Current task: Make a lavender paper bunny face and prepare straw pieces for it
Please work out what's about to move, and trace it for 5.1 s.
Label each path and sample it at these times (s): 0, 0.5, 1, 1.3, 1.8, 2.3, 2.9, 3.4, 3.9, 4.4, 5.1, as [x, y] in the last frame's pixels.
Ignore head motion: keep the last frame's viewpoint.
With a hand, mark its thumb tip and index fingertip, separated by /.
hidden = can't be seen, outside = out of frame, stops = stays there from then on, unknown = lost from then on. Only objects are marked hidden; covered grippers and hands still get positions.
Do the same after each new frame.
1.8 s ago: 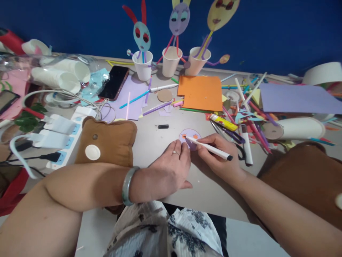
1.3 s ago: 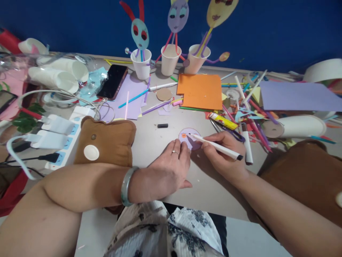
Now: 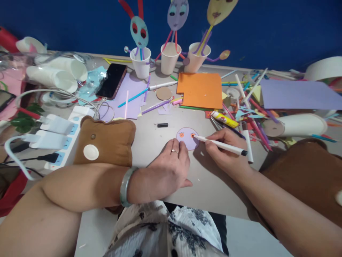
white marker with black tip: [220, 144] [222, 145] [229, 146] [224, 147] [208, 147] [207, 147] [207, 147] [207, 146] [229, 144] [223, 143] [222, 143]
right hand: [207, 140]/[210, 143] [207, 140]/[212, 144] [213, 139]/[218, 140] [208, 141]/[212, 142] [197, 144]/[198, 143] [195, 144]/[197, 143] [196, 144]/[196, 143] [196, 144]/[196, 142] [214, 137]/[218, 140] [209, 139]/[213, 141] [208, 139]/[212, 142]

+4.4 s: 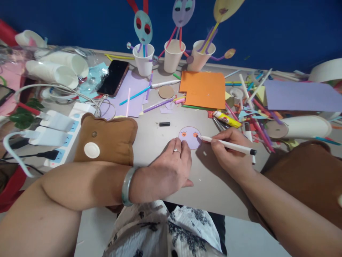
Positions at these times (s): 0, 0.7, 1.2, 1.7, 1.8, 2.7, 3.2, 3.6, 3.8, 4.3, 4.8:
white marker with black tip: [226, 143] [225, 144] [233, 145] [250, 139] [251, 140] [243, 145] [239, 148] [231, 149] [228, 148] [224, 148] [222, 147]
right hand: [212, 139]/[215, 141] [211, 139]/[215, 142] [218, 137]/[222, 140] [236, 133]/[244, 129] [236, 134]/[244, 129] unknown

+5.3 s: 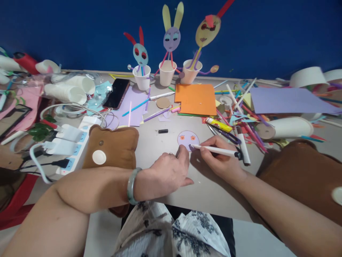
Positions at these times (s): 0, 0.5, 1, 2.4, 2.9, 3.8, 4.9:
right hand: [201, 147]/[203, 149] [201, 146]/[204, 149] [201, 146]/[203, 149] [201, 151]/[194, 148] [200, 151]/[194, 148] [200, 147]/[202, 148] [200, 148]/[203, 150]

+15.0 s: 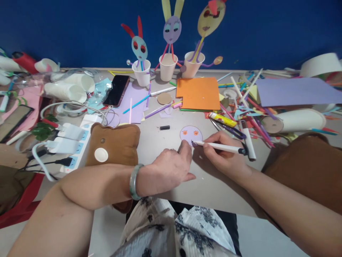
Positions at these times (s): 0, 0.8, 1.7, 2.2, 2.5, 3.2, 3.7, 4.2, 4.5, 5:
white marker with black tip: [218, 146] [218, 146] [218, 147] [218, 147] [218, 147] [220, 146] [220, 147] [218, 146] [218, 146] [229, 147]
right hand: [203, 143]/[207, 146] [203, 143]/[207, 146] [204, 144]/[207, 146] [203, 144]/[206, 146] [203, 144]/[207, 146] [204, 143]/[209, 146] [205, 143]/[209, 145] [203, 144]/[206, 145] [202, 144]/[206, 146] [210, 142]/[214, 143]

